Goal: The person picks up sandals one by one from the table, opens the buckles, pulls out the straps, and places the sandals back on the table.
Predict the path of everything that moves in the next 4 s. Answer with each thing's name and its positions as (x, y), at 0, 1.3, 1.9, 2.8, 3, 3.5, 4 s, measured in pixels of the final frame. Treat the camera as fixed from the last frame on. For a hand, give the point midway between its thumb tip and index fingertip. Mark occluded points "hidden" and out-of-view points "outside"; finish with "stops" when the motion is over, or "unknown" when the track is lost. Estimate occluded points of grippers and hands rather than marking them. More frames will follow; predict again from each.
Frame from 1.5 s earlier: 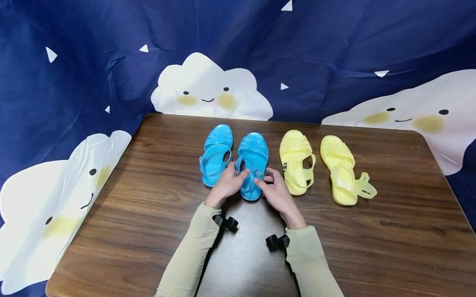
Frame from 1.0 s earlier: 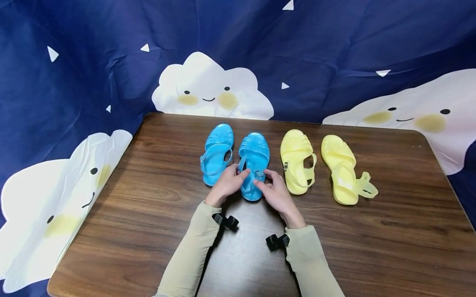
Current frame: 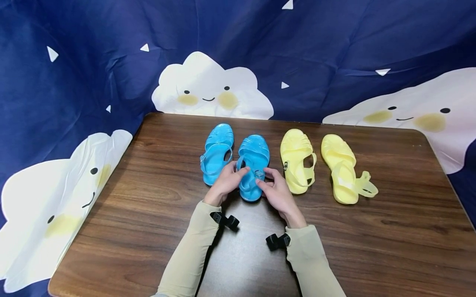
blue jelly sandal: (253, 167) (251, 161) (252, 158) (258, 170) (260, 177) (261, 188) (261, 193)
left hand: (252, 166) (253, 162) (253, 161) (259, 176) (260, 183) (261, 193) (264, 195)
right hand: (266, 173) (265, 173) (268, 174) (272, 185) (272, 191) (273, 200) (273, 204)

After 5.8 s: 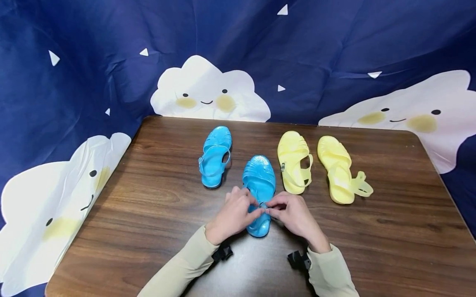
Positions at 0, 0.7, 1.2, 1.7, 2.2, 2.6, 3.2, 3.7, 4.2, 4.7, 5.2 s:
left hand: (266, 211) (269, 209) (269, 208) (273, 212) (273, 212) (273, 213) (274, 211) (273, 213) (274, 209) (273, 207) (272, 202)
right hand: (271, 208) (274, 206) (275, 206) (276, 207) (278, 207) (278, 208) (278, 209) (277, 206) stops

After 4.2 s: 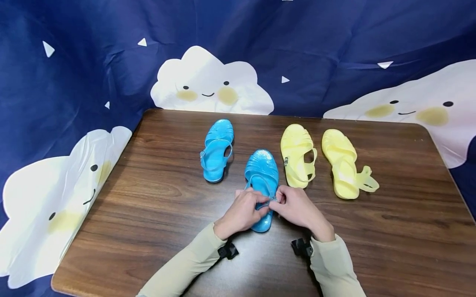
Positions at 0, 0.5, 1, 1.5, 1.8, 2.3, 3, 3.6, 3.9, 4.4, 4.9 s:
left hand: (276, 204) (275, 202) (274, 197) stops

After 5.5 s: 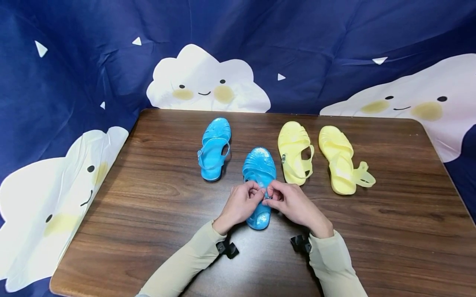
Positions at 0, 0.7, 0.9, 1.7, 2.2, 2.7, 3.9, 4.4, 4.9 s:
left hand: (269, 192) (268, 191) (267, 189) (264, 190) (265, 199) (265, 200) (256, 192) (260, 193) (260, 186)

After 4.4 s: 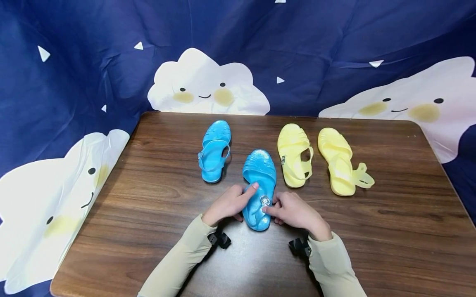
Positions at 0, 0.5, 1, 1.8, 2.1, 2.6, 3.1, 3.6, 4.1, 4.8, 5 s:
blue jelly sandal: (259, 188) (257, 182) (257, 175) (257, 160) (258, 158) (259, 157) stops
left hand: (260, 194) (260, 188) (256, 178) (254, 172) (254, 172) (255, 172) (255, 172) (212, 149) (200, 152) (209, 154) (209, 156)
right hand: (274, 210) (271, 201) (270, 189) (270, 185) (269, 184) (269, 184) (269, 183) (265, 174) (231, 169) (227, 162) (226, 162)

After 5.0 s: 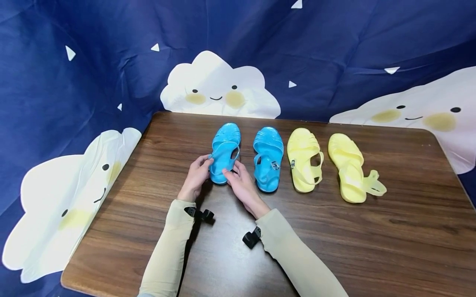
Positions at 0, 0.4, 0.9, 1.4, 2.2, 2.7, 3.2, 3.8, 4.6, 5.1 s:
blue jelly sandal: (225, 153) (223, 155) (223, 149) (237, 144) (269, 158) (282, 176) (286, 197) (291, 223) (289, 236) (286, 239)
left hand: (219, 157) (216, 161) (215, 158) (225, 158) (249, 171) (263, 191) (269, 217) (276, 243) (275, 250) (273, 251)
right hand: (235, 164) (234, 165) (237, 164) (258, 158) (283, 168) (289, 187) (297, 208) (306, 234) (303, 244) (300, 247)

